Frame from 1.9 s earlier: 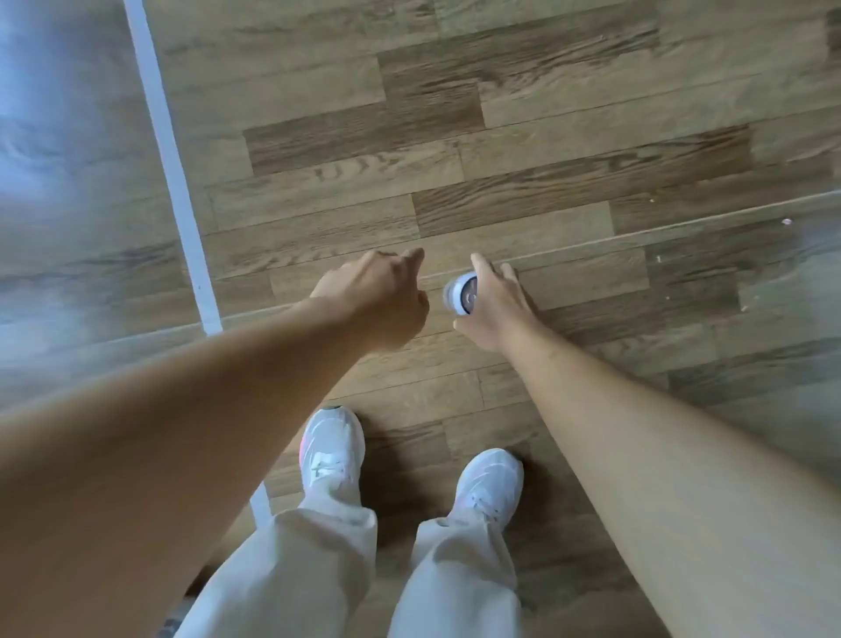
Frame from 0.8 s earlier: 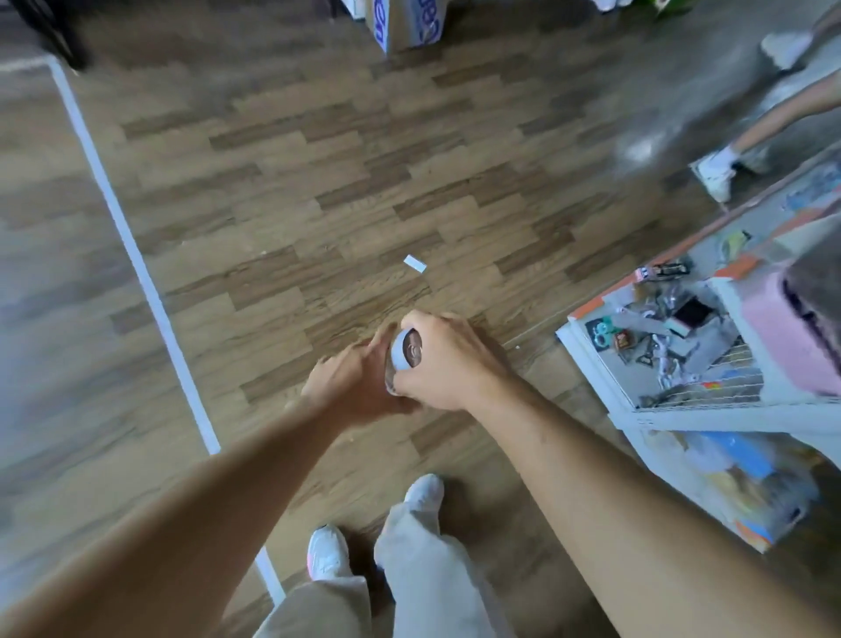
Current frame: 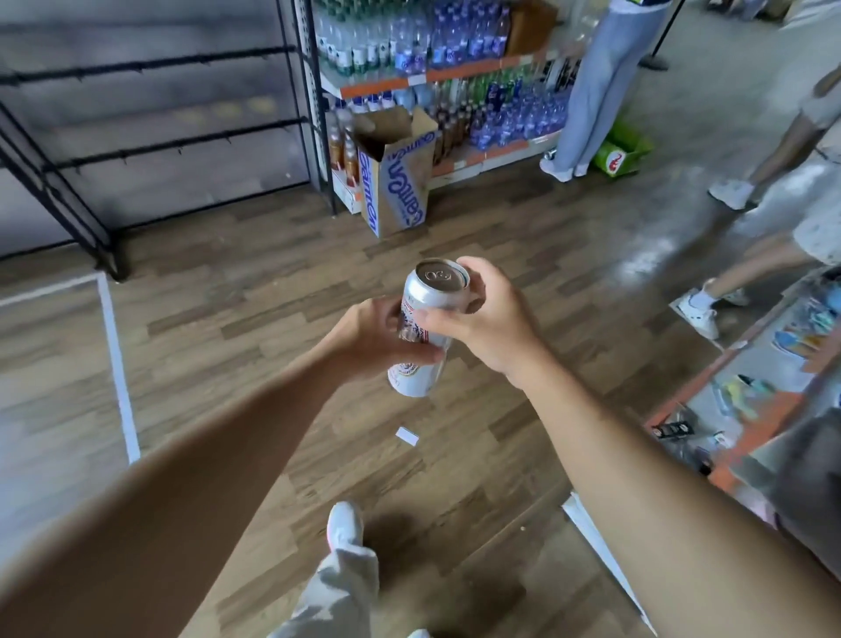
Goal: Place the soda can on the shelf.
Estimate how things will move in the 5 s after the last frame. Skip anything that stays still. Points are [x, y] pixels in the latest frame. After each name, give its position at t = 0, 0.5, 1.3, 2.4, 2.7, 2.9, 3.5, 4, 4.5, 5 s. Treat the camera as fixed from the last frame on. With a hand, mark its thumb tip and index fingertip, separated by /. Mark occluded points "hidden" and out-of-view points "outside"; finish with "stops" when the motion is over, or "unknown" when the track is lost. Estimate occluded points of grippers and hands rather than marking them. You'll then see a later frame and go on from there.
tall silver can: [424, 329] [409, 172] [459, 48] outside outside outside outside outside outside outside
left hand: [439, 355]/[430, 328] [417, 184]/[412, 165] [463, 72]/[454, 69] outside outside outside outside outside outside outside
right hand: [409, 314]/[445, 266] [408, 142]/[418, 135] outside/[462, 2] outside outside outside outside outside outside outside

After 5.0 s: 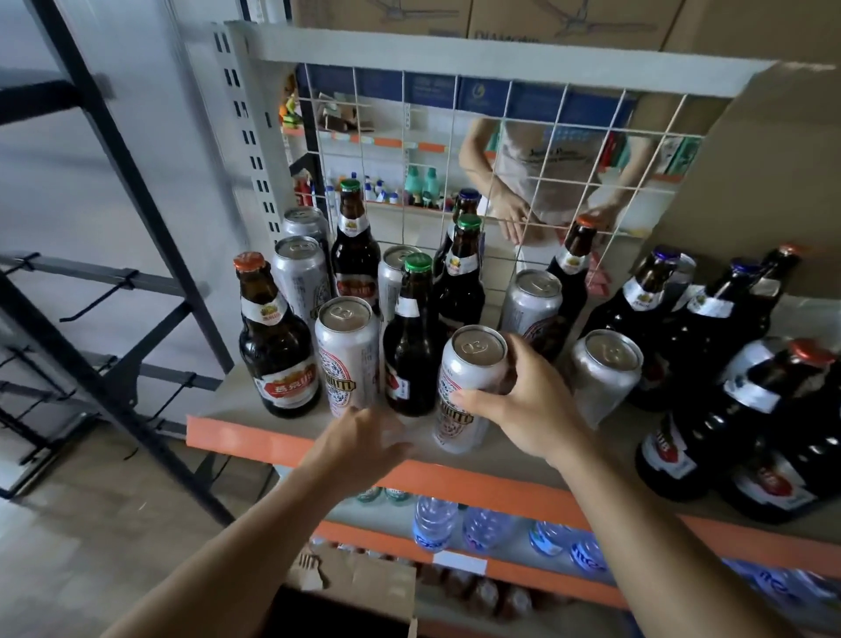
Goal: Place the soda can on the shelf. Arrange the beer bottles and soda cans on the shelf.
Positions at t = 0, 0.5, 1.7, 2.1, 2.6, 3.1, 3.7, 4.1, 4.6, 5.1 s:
tall silver can: [468, 389] [469, 390] [458, 409] stops
tall silver can: [348, 358] [348, 358] [348, 361] [339, 323] [334, 324] [324, 331] [279, 302] stops
brown beer bottle with orange cap: [276, 349] [276, 349] [276, 349] [276, 349] [276, 349] [276, 349] [279, 351] [301, 366] [370, 367] [369, 366]
left hand: [414, 436]/[407, 419] [432, 403]/[433, 385] [376, 345]/[370, 312] [369, 318]/[355, 290] [360, 322]/[348, 277] [347, 318]/[333, 279] [289, 293]/[266, 298] [314, 307]/[288, 321] [395, 313]/[373, 313] [338, 273]/[330, 297]
right hand: [451, 399]/[469, 349] [448, 398]/[472, 345] [392, 288]/[408, 260] [391, 288]/[407, 258] [391, 286]/[413, 265] [389, 289]/[415, 270] [387, 291]/[417, 255] [397, 281]/[426, 273] [410, 277]/[433, 270] [425, 276]/[442, 255]

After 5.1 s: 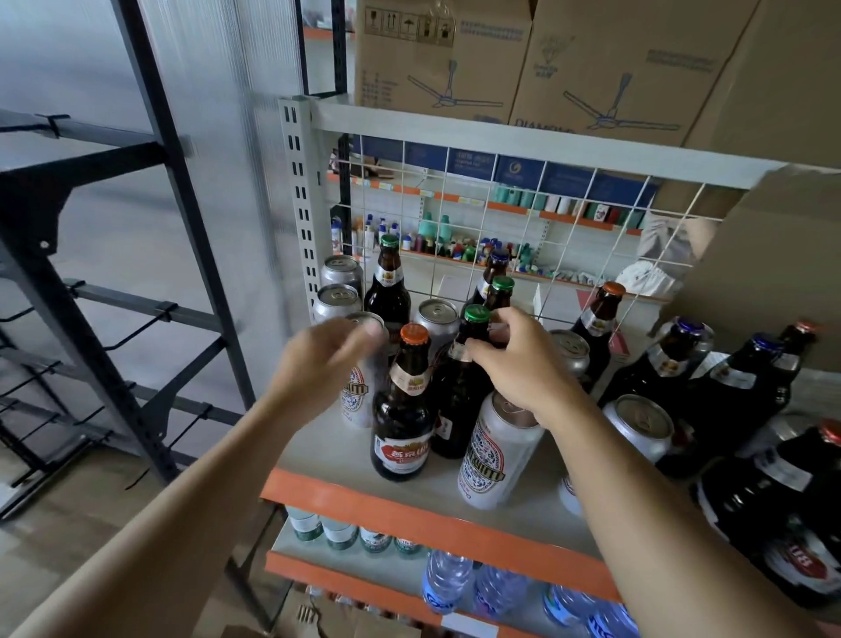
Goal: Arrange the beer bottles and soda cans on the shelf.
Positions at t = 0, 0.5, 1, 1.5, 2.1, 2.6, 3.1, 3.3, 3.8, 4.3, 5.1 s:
tall silver can: [363, 374] [360, 368] [325, 374] [318, 375] [322, 376] [322, 376] [322, 376] [322, 376] [322, 376] [322, 376] [315, 378]
tall silver can: [335, 308] [335, 308] [335, 308] [335, 308] [343, 321] [321, 301] [311, 295] [313, 290] [299, 290] [280, 291] [288, 295]
left hand: [390, 328]/[374, 347] [391, 357]/[351, 338] [352, 365]/[318, 350] [350, 355]/[313, 327] [365, 311]/[333, 314] [353, 307]/[313, 301] [353, 301]/[320, 305] [357, 312]/[331, 296] [341, 318]/[330, 310] [298, 378]/[306, 357] [309, 286]/[324, 306]
right hand: [466, 333]/[479, 313] [481, 364]/[508, 348] [481, 365]/[506, 347] [484, 367]/[506, 358] [485, 347]/[493, 329] [420, 320]/[433, 306] [402, 319]/[412, 301] [403, 318]/[413, 300] [402, 322]/[412, 306] [365, 307]/[379, 296] [287, 357]/[308, 314]

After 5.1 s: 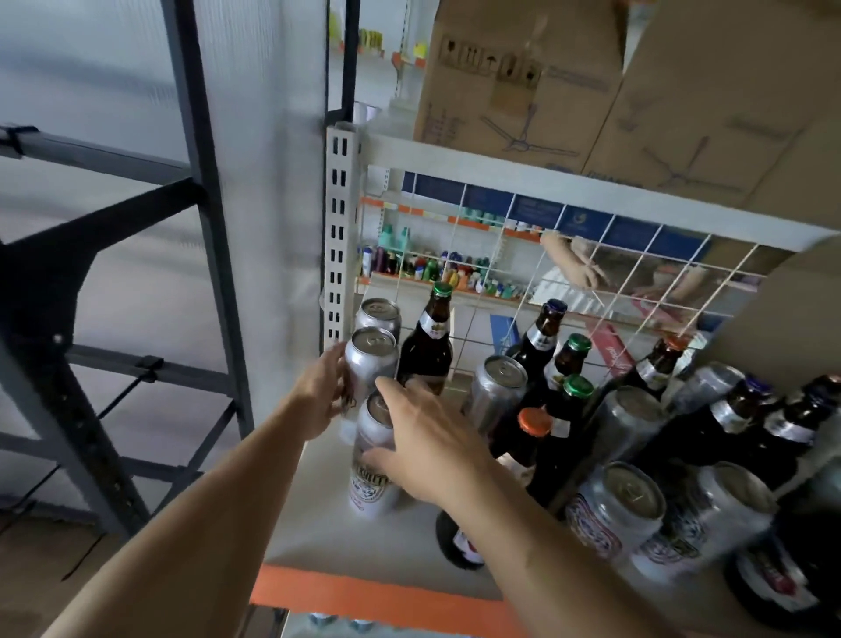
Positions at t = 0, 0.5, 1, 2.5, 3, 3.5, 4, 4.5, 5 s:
tall silver can: [374, 458] [384, 454] [389, 446] [376, 436] [372, 430] [399, 443] stops
tall silver can: [367, 372] [372, 372] [379, 372] [392, 358] [385, 359] stops
left hand: [344, 339]/[368, 364] [363, 355]/[383, 371] [366, 351]/[379, 351] [378, 383]/[387, 347] [355, 372]/[383, 377] [348, 382]/[357, 384] [546, 383]/[523, 353] [553, 449]/[543, 429] [548, 447]/[534, 431]
right hand: [359, 444]/[375, 387] [372, 436]/[388, 389] [378, 428]/[396, 381] [364, 418]/[386, 365] [356, 411]/[385, 363] [418, 366]/[429, 328] [572, 367]/[580, 329] [539, 412]/[555, 399] [541, 409]/[557, 404]

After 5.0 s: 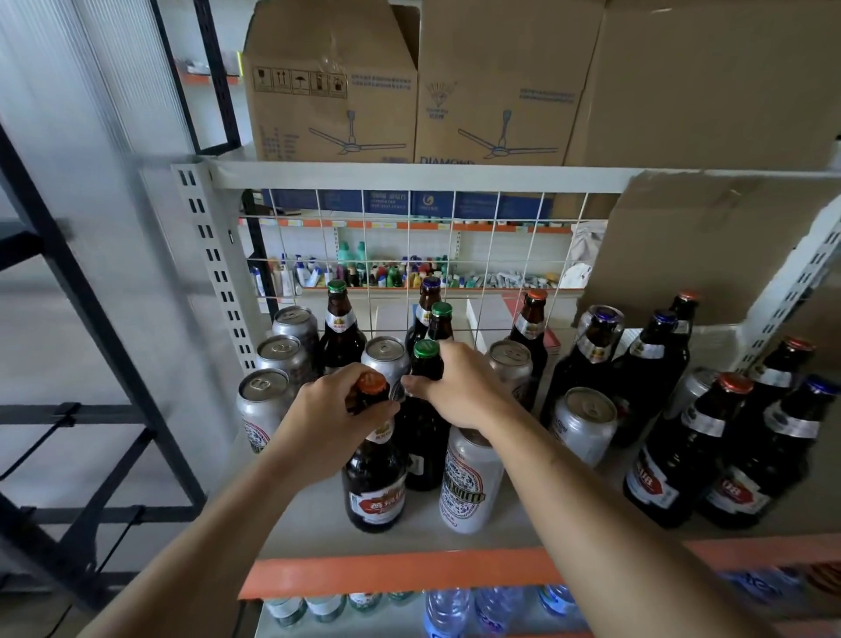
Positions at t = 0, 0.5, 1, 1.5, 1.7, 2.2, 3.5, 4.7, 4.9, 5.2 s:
tall silver can: [470, 480] [468, 473] [482, 421] [451, 377] [408, 310] [301, 345] [313, 421] [327, 421] stops
brown beer bottle with orange cap: [374, 463] [374, 463] [372, 464] [373, 464] [371, 466] [373, 475] [367, 469] [383, 467] [401, 464] [431, 458]
brown beer bottle with green cap: [422, 424] [422, 424] [422, 424] [422, 424] [422, 424] [422, 424] [422, 424] [465, 429] [484, 423] [494, 427]
left hand: [395, 402]/[383, 392] [399, 424]/[381, 406] [403, 433]/[380, 414] [403, 442]/[378, 401] [401, 442]/[378, 414] [407, 459]/[380, 426] [405, 460]/[375, 424] [418, 447]/[392, 417] [433, 443]/[408, 412] [464, 435]/[441, 404]
right hand: [400, 373]/[422, 367] [440, 463]/[465, 403] [455, 400]/[480, 355] [417, 342]/[448, 294] [373, 256]/[422, 212] [254, 321]/[295, 266] [299, 429]/[307, 369] [455, 373]/[489, 392] [476, 370]/[503, 387] [479, 370]/[506, 384]

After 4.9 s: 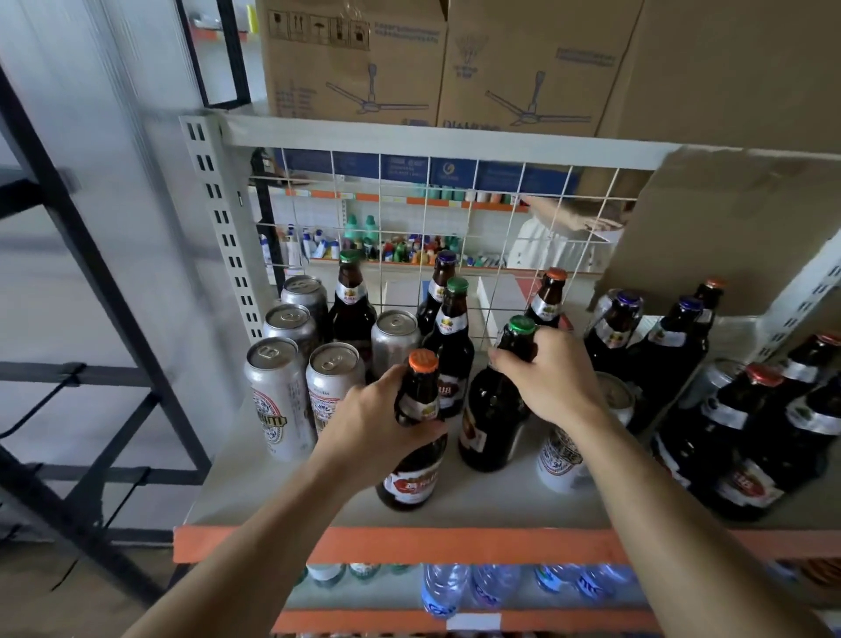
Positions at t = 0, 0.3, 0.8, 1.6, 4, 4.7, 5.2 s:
brown beer bottle with orange cap: [414, 441] [449, 435] [469, 417] [458, 392] [449, 407] stops
brown beer bottle with green cap: [497, 404] [507, 407] [520, 410] [519, 410] [534, 384] stops
brown beer bottle with green cap: [352, 313] [352, 313] [352, 313] [352, 313] hidden [469, 435] [482, 454]
left hand: [445, 420]/[420, 388] [478, 414]/[454, 382] [493, 402]/[473, 375] [482, 387]/[464, 349] unknown
right hand: [491, 349]/[518, 368] [494, 349]/[521, 365] [507, 356]/[543, 375] [513, 373]/[538, 374] [367, 283]/[416, 192] [443, 453]/[466, 401] [460, 472]/[477, 419]

